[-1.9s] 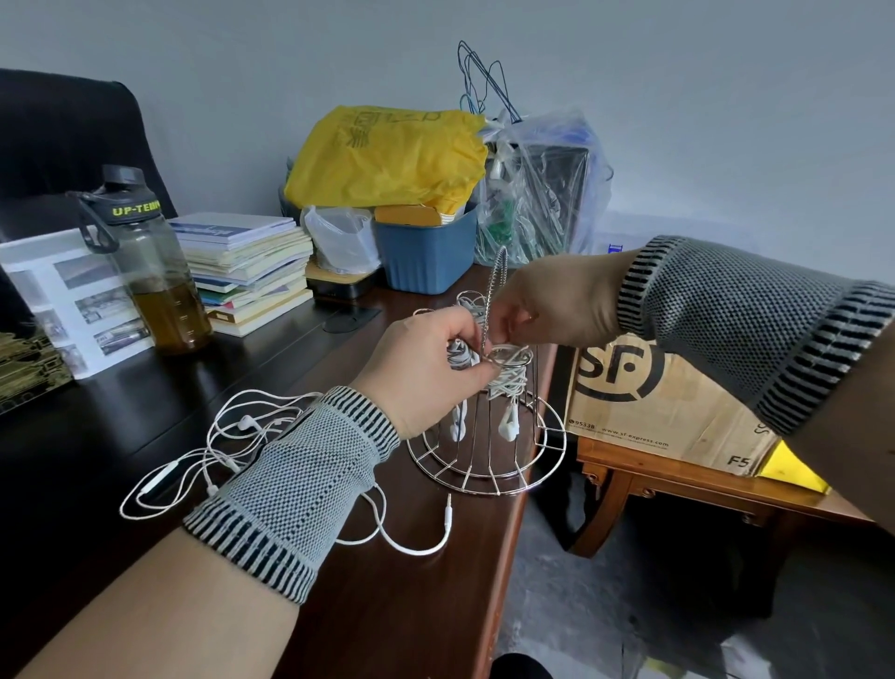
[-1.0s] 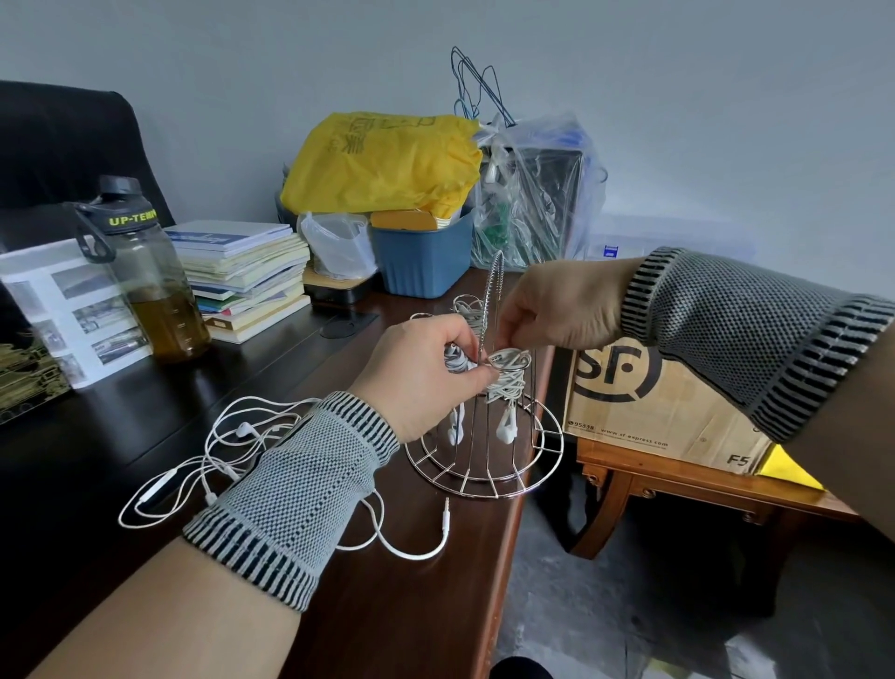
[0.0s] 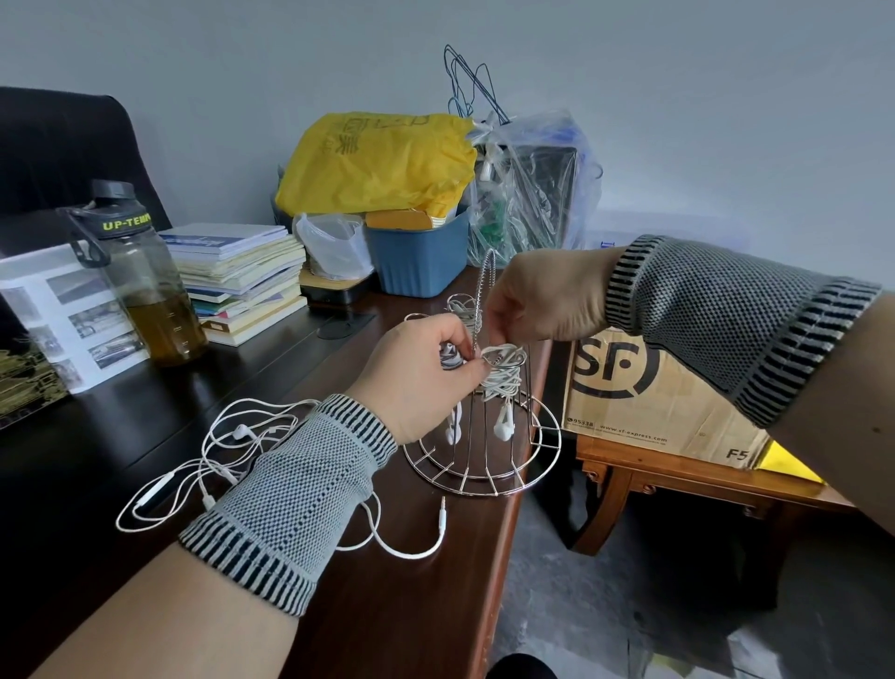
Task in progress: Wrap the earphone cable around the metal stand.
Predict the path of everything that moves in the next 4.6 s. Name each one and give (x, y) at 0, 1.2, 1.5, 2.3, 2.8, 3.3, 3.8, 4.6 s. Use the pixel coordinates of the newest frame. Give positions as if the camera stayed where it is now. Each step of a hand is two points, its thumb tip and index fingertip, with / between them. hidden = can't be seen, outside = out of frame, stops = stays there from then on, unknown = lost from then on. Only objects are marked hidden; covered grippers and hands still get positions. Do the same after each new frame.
metal wire stand: (481, 407) (520, 410) (507, 415) stops
white wired earphones: (501, 375) (506, 370) (501, 370) (495, 373) (494, 371) (493, 374) (493, 377) (418, 319)
left hand: (488, 361)/(474, 365) (502, 362)/(471, 420) (493, 365)/(467, 422) (465, 372)/(478, 422) (435, 357)/(446, 397) (486, 337)/(485, 398) (482, 352)/(487, 400) (461, 357)/(479, 390)
right hand: (504, 335)/(493, 349) (506, 341)/(503, 331) (530, 343)/(513, 347) (541, 349)/(519, 337) (533, 334)/(516, 389) (505, 339)/(500, 401) (504, 345)/(509, 388) (519, 337)/(511, 378)

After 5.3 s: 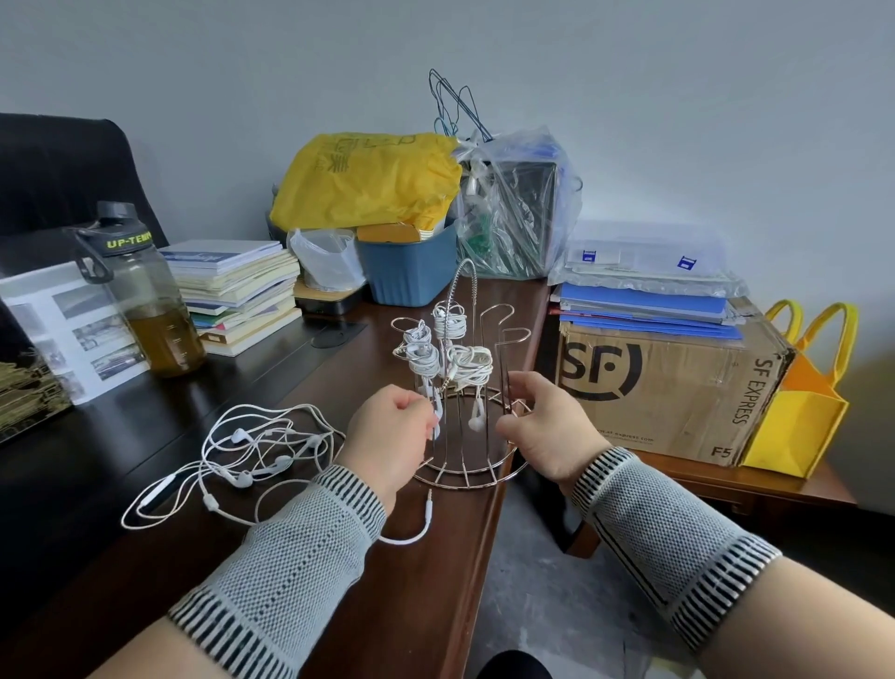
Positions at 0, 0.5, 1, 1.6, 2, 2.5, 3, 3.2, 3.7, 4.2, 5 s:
metal wire stand: (466, 403) (428, 392) (426, 369) (442, 369) (445, 364) (446, 364) stops
white wired earphones: (227, 468) (227, 468) (227, 468) (227, 468) (227, 468) (227, 468) (227, 468) (227, 468) (298, 465) (292, 467) (359, 381)
left hand: (421, 408)/(436, 410) (392, 406)/(397, 398) (405, 417)/(401, 392) (415, 429)/(418, 425) (420, 429)/(427, 412) (404, 420)/(421, 400) (293, 426)/(297, 443) (237, 415)/(249, 411) (297, 463)/(302, 458) (273, 483)/(285, 471) (342, 369)/(343, 351)
right hand: (496, 416)/(502, 371) (441, 470)/(465, 405) (411, 434)/(461, 433) (423, 433)/(457, 434) (433, 425)/(450, 423) (447, 434)/(445, 432) (399, 452)/(382, 461) (389, 446)/(376, 455) (316, 447)/(307, 436) (293, 462)/(300, 453) (402, 366)/(391, 378)

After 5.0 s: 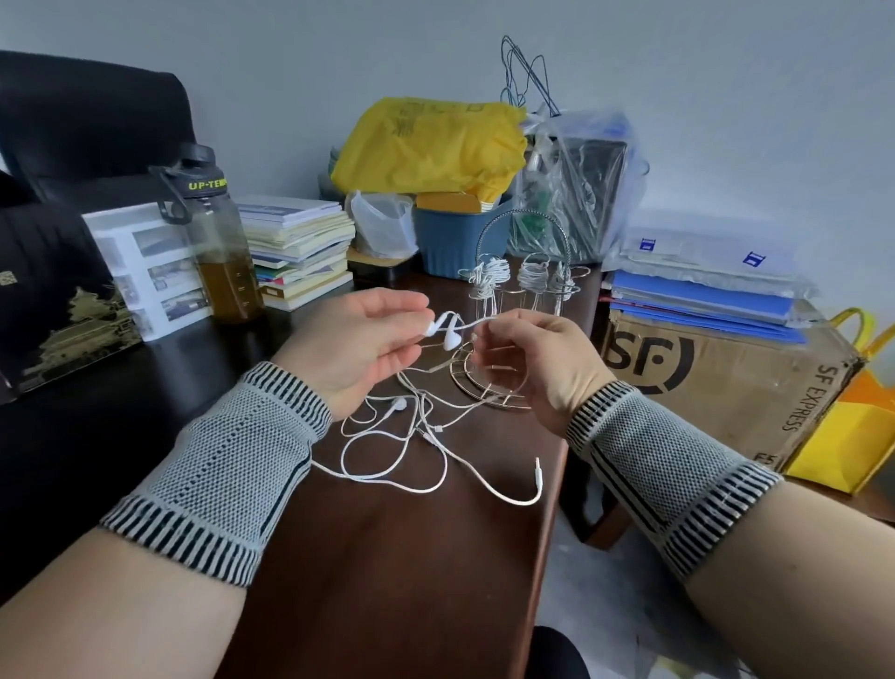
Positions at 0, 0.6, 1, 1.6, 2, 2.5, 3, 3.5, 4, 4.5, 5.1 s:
metal wire stand: (515, 305) (515, 305) (515, 305) (515, 305) (515, 305) (515, 305) (515, 305) (515, 305) (532, 324) stops
white wired earphones: (447, 333) (501, 343) (505, 328) (555, 286) (559, 263) (520, 243) (539, 271) (549, 294) (543, 287) (518, 298) (517, 302)
left hand: (429, 320)/(431, 304) (505, 315)/(496, 319) (492, 301)/(494, 306) (568, 250)/(573, 247) (598, 227)/(593, 243) (522, 217)/(532, 236) (568, 251)/(568, 264) (560, 262)/(560, 271) (550, 265)/(552, 275) (522, 268)/(528, 278) (531, 259)/(525, 275)
right hand: (485, 326)/(476, 335) (528, 338)/(510, 342) (566, 348)/(540, 359) (567, 273)/(550, 248) (603, 231)/(589, 228) (546, 228)/(535, 222) (546, 274)/(562, 284) (577, 255)/(566, 251) (562, 260)/(558, 275) (557, 301)/(545, 278) (514, 297)/(538, 287)

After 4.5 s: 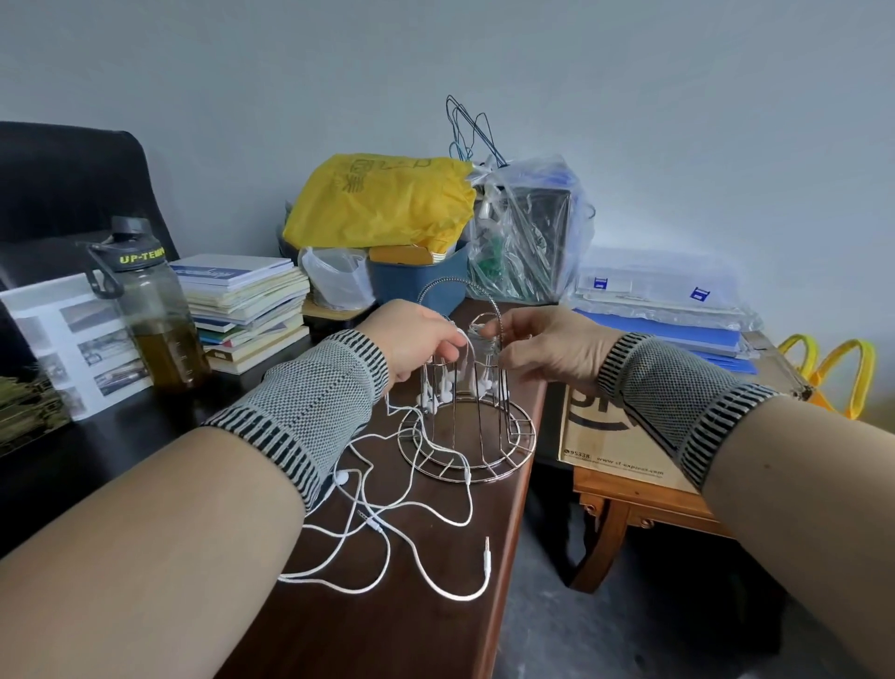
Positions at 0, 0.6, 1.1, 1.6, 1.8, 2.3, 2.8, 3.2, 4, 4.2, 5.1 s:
white wired earphones: (454, 367) (454, 370) (462, 372) (462, 364) (457, 363) (452, 378) (442, 393) (453, 402) (461, 384) (490, 398) (462, 369)
left hand: (458, 334)/(464, 343) (466, 325)/(463, 339) (456, 339)/(457, 370) (451, 340)/(473, 341) (445, 349)/(464, 341) (442, 374)/(451, 402) (406, 400)/(357, 424) (456, 388)/(442, 416) (396, 341)/(394, 350) (485, 396)/(478, 410) (297, 323)/(297, 329)
right hand: (496, 365)/(482, 342) (452, 364)/(477, 351) (485, 342)/(489, 326) (468, 367)/(464, 363) (466, 365)/(464, 379) (485, 366)/(484, 394) (486, 374)/(486, 396) (469, 344)/(450, 334) (505, 387)/(509, 415) (511, 376)/(483, 385) (593, 385)/(581, 416)

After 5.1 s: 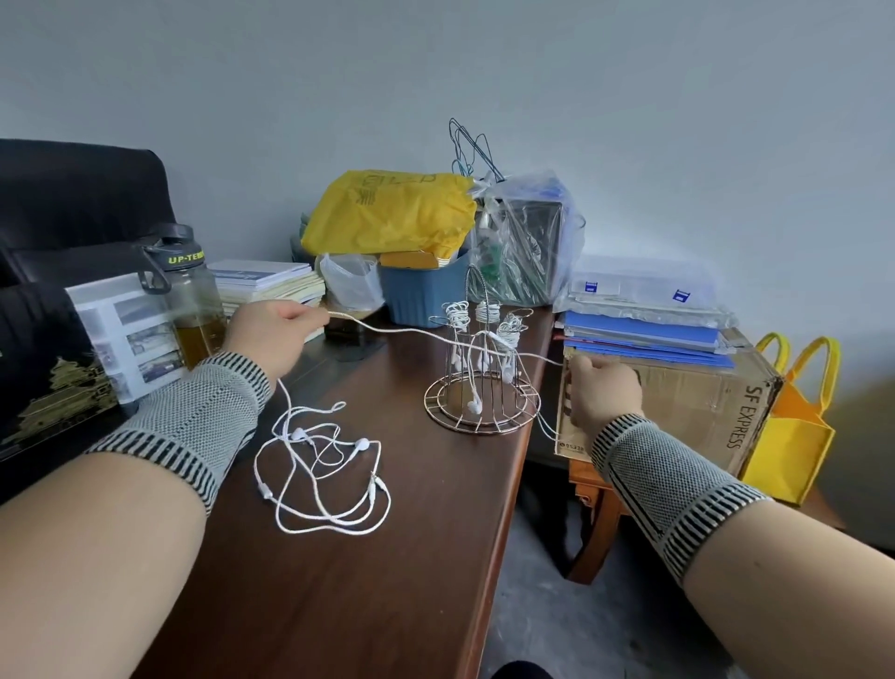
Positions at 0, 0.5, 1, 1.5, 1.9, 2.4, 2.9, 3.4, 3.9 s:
white wired earphones: (468, 347) (471, 363) (472, 357) (474, 360) (504, 386) (531, 390) (512, 374) (495, 352) (483, 353)
left hand: (332, 308)/(330, 315) (469, 336)/(466, 350) (351, 305)/(349, 306) (429, 329)/(423, 345) (412, 321)/(411, 334) (461, 337)/(459, 342) (470, 352)/(459, 340) (469, 345)/(466, 350) (477, 343)/(472, 342)
right hand: (579, 361)/(569, 386) (467, 343)/(455, 355) (546, 350)/(539, 381) (483, 337)/(472, 352) (538, 332)/(525, 331) (563, 331)/(544, 360) (528, 378)/(533, 374) (510, 341)/(517, 368) (501, 335)/(506, 357)

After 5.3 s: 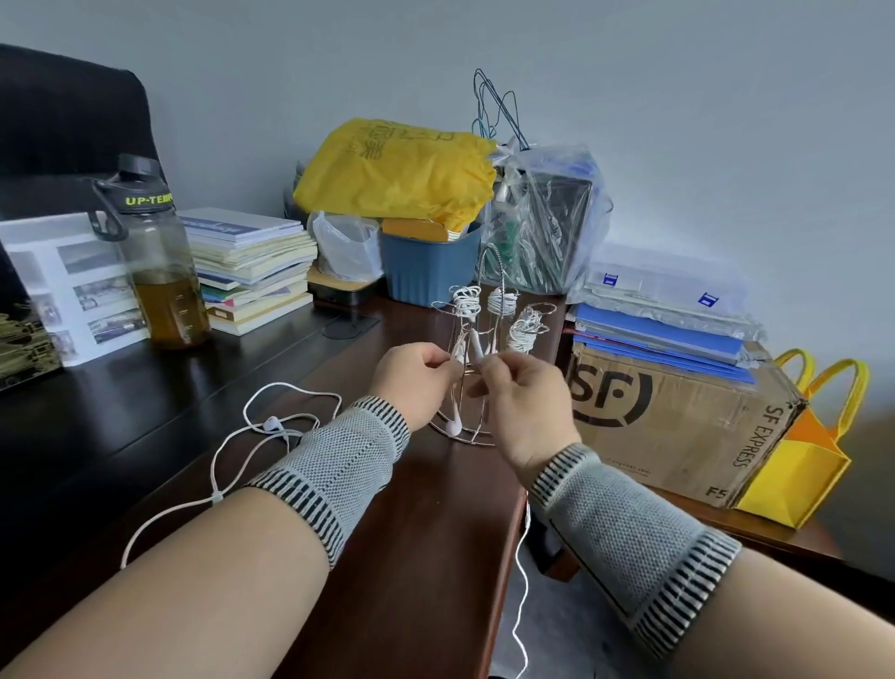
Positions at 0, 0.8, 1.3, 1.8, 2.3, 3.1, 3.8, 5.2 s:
metal wire stand: (482, 350) (482, 350) (482, 350) (463, 372) (471, 357) stops
white wired earphones: (467, 364) (467, 381) (478, 361) (488, 372) (495, 370) (503, 364) (493, 370) (494, 366)
left hand: (457, 363)/(461, 378) (492, 369)/(498, 363) (469, 371)/(457, 340) (491, 401)/(461, 379) (501, 368)/(483, 377) (504, 372)/(521, 387) (490, 367)/(495, 377) (480, 361)/(479, 345)
right hand: (484, 358)/(468, 384) (509, 395)/(495, 414) (515, 393)/(500, 413) (511, 397)/(499, 419) (521, 395)/(508, 398) (534, 369)/(538, 393) (509, 387)/(512, 407) (513, 382)/(512, 397)

